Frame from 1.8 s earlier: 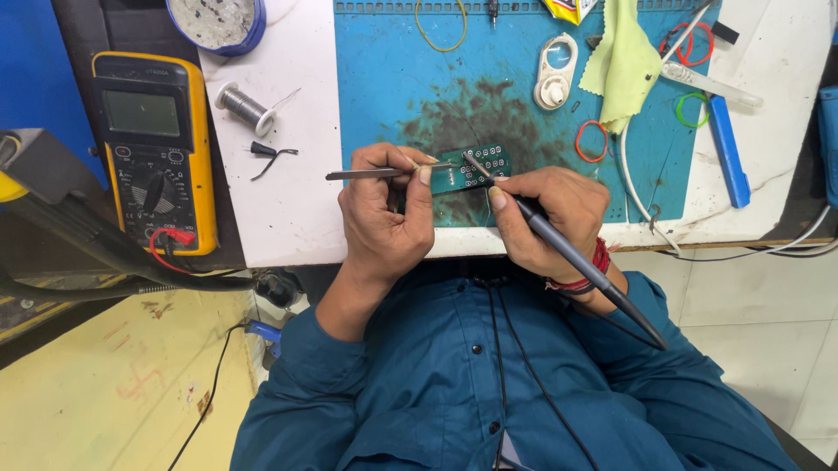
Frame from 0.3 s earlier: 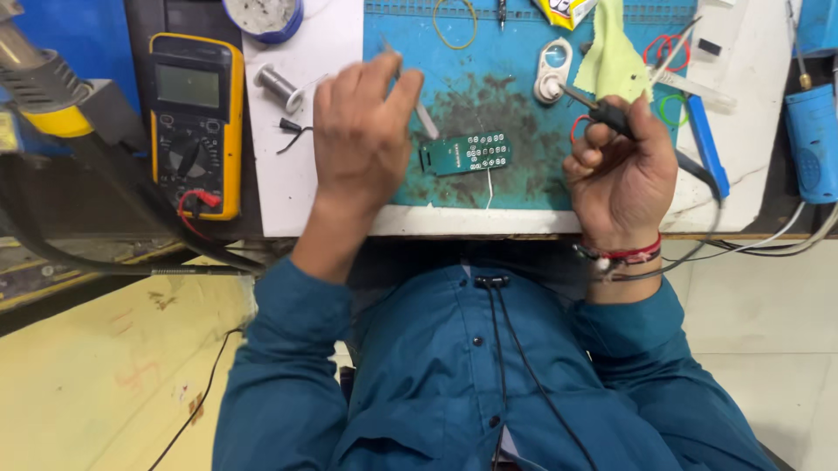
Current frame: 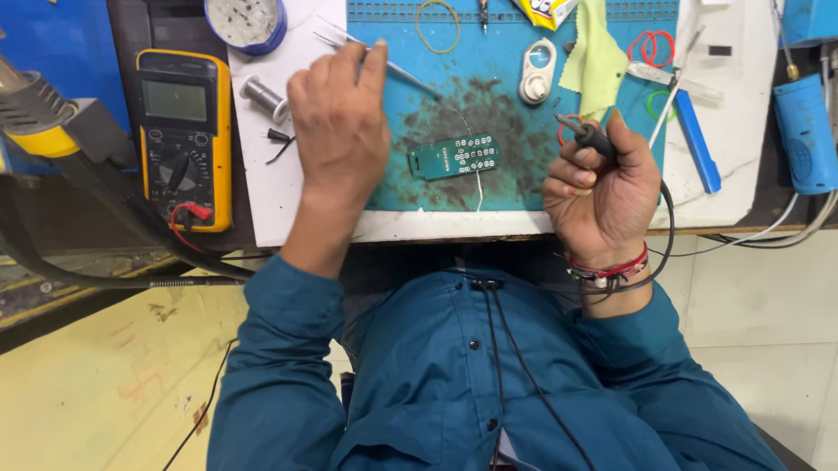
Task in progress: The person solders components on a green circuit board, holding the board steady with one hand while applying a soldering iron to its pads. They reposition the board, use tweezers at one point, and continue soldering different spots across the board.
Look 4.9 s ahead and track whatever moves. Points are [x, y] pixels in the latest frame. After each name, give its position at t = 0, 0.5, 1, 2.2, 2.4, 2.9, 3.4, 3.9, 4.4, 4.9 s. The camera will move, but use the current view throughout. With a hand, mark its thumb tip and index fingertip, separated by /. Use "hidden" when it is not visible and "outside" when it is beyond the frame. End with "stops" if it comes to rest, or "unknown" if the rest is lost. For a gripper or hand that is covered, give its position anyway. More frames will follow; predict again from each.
grey soldering iron: [605, 144] [563, 204] [554, 236] [548, 237] [549, 238] [547, 237] [548, 242] [533, 212] [550, 218] [560, 228]
left hand: [375, 96]/[383, 51] [453, 189]/[436, 139] [458, 192]/[445, 147] unknown
right hand: [626, 120]/[597, 139] [512, 178]/[518, 169] [490, 187]/[502, 181] [485, 192]/[496, 182] [487, 192]/[498, 182] [485, 192]/[495, 182] [486, 194]/[497, 186] [495, 169]/[505, 145] [505, 178]/[515, 164] [497, 188]/[506, 183]

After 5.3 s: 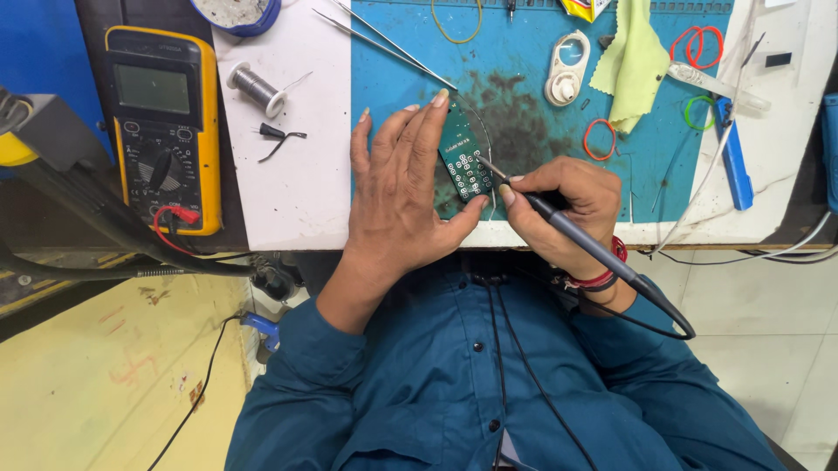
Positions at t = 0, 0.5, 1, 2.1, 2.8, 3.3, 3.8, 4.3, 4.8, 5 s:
grey soldering iron: [576, 234] [576, 232] [572, 227] [560, 256] [557, 258] [554, 259] [554, 256] [566, 229] [574, 251] [574, 251]
right hand: [509, 189]/[520, 183] [509, 185]/[520, 179] [506, 185]/[525, 166] [496, 194]/[508, 186] [494, 196]/[505, 188] [493, 196]/[504, 187] [495, 193]/[504, 186] [505, 186]/[530, 169] [506, 190]/[518, 182] [507, 189]/[517, 183]

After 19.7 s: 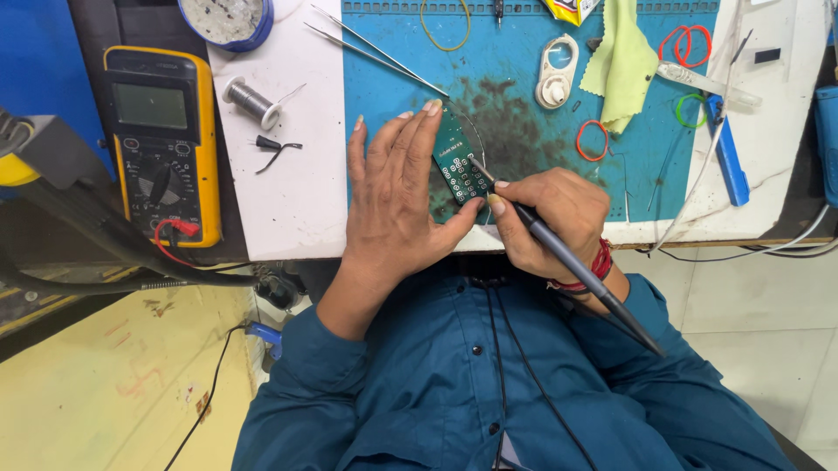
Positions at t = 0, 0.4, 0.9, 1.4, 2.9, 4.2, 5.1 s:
grey soldering iron: [566, 255] [563, 247] [585, 227] [578, 231] [567, 247] stops
left hand: [477, 206]/[432, 108] [475, 200]/[427, 102] [456, 195]/[450, 124] [461, 184]/[442, 121] [462, 188]/[443, 122] [461, 191]/[441, 127] [462, 190]/[441, 129]
right hand: [495, 196]/[506, 189] [493, 189]/[503, 181] [522, 179]/[534, 161] [516, 179]/[529, 166] [495, 193]/[508, 187] stops

